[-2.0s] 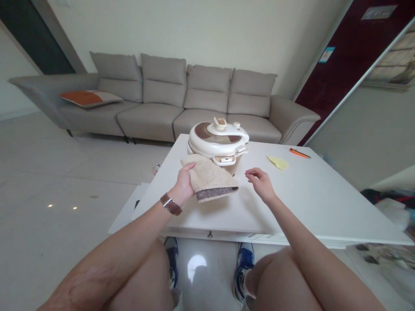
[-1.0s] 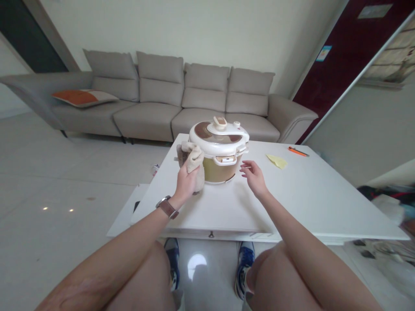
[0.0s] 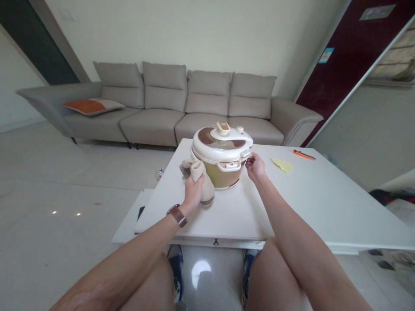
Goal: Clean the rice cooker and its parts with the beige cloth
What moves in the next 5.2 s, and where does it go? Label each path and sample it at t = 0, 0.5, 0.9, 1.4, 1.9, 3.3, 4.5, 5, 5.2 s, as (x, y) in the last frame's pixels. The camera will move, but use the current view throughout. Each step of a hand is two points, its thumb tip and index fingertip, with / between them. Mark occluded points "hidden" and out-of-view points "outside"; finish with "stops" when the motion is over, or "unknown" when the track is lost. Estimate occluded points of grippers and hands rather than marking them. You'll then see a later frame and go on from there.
beige cloth: (201, 179) (199, 171) (193, 173) (204, 184) (203, 170) hidden (196, 164) (197, 147) (219, 138)
white and brown rice cooker: (222, 156) (227, 160) (228, 164) (229, 164) (230, 160) stops
left hand: (204, 174)/(203, 168) (200, 165)/(199, 161) (194, 167)/(194, 166) (208, 179)/(207, 177) (204, 166)/(204, 163) unknown
right hand: (251, 149)/(252, 157) (252, 161)/(251, 169) (257, 167)/(251, 177) (261, 159)/(260, 166) (254, 163)/(255, 169) (226, 171)/(224, 176) (234, 198)/(233, 202) (235, 200)/(233, 202) (236, 201)/(233, 204)

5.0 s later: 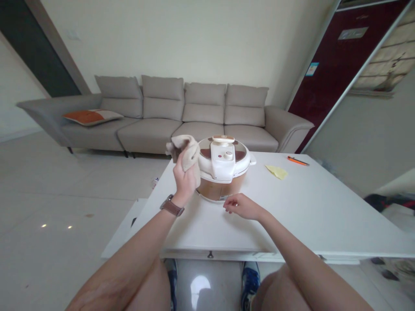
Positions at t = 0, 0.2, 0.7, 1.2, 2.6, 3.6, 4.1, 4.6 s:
beige cloth: (187, 156) (208, 147) (211, 145) (214, 145) (218, 146) (215, 147) (186, 159) hidden
left hand: (196, 159)/(192, 146) (221, 163)/(226, 145) (220, 155)/(222, 148) (220, 157)/(226, 148) (229, 154)/(232, 151) (216, 163)/(223, 149) (178, 163)/(184, 156) unknown
right hand: (228, 209)/(225, 212) (229, 210)/(226, 213) (235, 211)/(231, 213) (235, 213)/(230, 215) (237, 218)/(232, 219) (236, 220)/(230, 218) (239, 222)/(233, 221) (238, 224)/(231, 224)

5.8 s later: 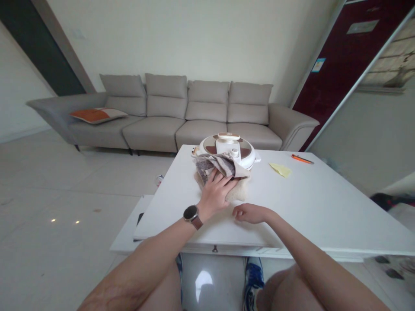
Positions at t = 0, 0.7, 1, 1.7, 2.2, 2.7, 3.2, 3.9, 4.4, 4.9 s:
beige cloth: (222, 173) (194, 168) (183, 172) (196, 179) (196, 180) (193, 176) (193, 174) (199, 182) (200, 184) (199, 181)
left hand: (229, 193)/(239, 179) (194, 165)/(193, 161) (178, 165)/(177, 161) (194, 170)/(195, 167) (195, 172)/(196, 170) (191, 169)/(193, 167) (193, 168)/(194, 164) (202, 178)/(201, 174) (198, 176)/(199, 174) (199, 174)/(198, 170)

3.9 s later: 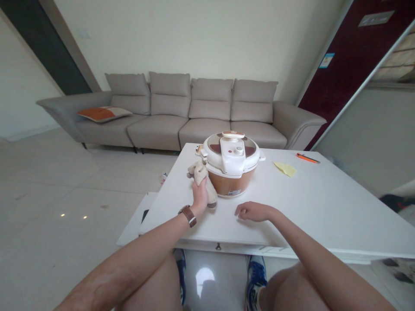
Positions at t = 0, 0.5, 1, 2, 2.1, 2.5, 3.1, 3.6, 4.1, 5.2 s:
beige cloth: (204, 181) (204, 183) (203, 179) (222, 197) (220, 196) (203, 178) (195, 168) (208, 160) (210, 168) (232, 184)
left hand: (206, 177)/(205, 173) (202, 174)/(203, 172) (203, 172)/(202, 168) (221, 187)/(221, 184) (217, 185)/(217, 183) (199, 170)/(199, 167) (194, 165)/(193, 158) (220, 173)/(221, 161) (222, 181)/(223, 171) (241, 206)/(245, 193)

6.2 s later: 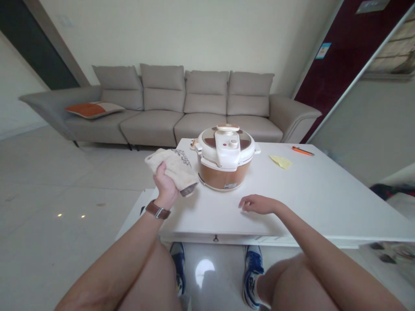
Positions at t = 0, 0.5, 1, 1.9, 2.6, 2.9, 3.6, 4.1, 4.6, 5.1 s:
beige cloth: (174, 168) (202, 178) (225, 195) (183, 169) (193, 170) (198, 175) (212, 187) (224, 194) (232, 195) (226, 196)
left hand: (165, 163)/(170, 157) (202, 171)/(203, 168) (232, 193)/(235, 186) (180, 162)/(182, 159) (194, 163)/(195, 160) (198, 167)/(200, 165) (201, 174)/(210, 173) (213, 179)/(222, 178) (222, 181)/(231, 179) (216, 181)/(227, 181)

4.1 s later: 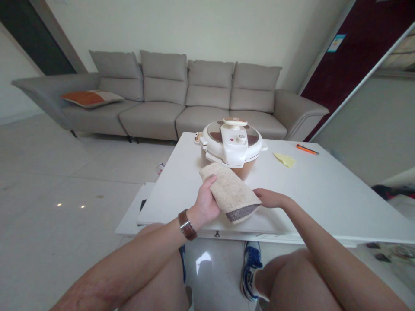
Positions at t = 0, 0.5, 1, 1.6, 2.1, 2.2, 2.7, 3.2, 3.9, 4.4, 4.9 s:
beige cloth: (230, 191) (238, 193) (232, 193) (185, 168) (200, 168) (199, 167) (187, 128) (221, 131) (229, 121) (239, 148) (251, 176)
left hand: (219, 175)/(227, 174) (228, 178)/(237, 176) (222, 178)/(233, 178) (175, 159)/(180, 154) (199, 159)/(200, 159) (198, 160)/(200, 160) (190, 128)/(189, 123) (233, 138)/(233, 134) (236, 130)/(235, 120) unknown

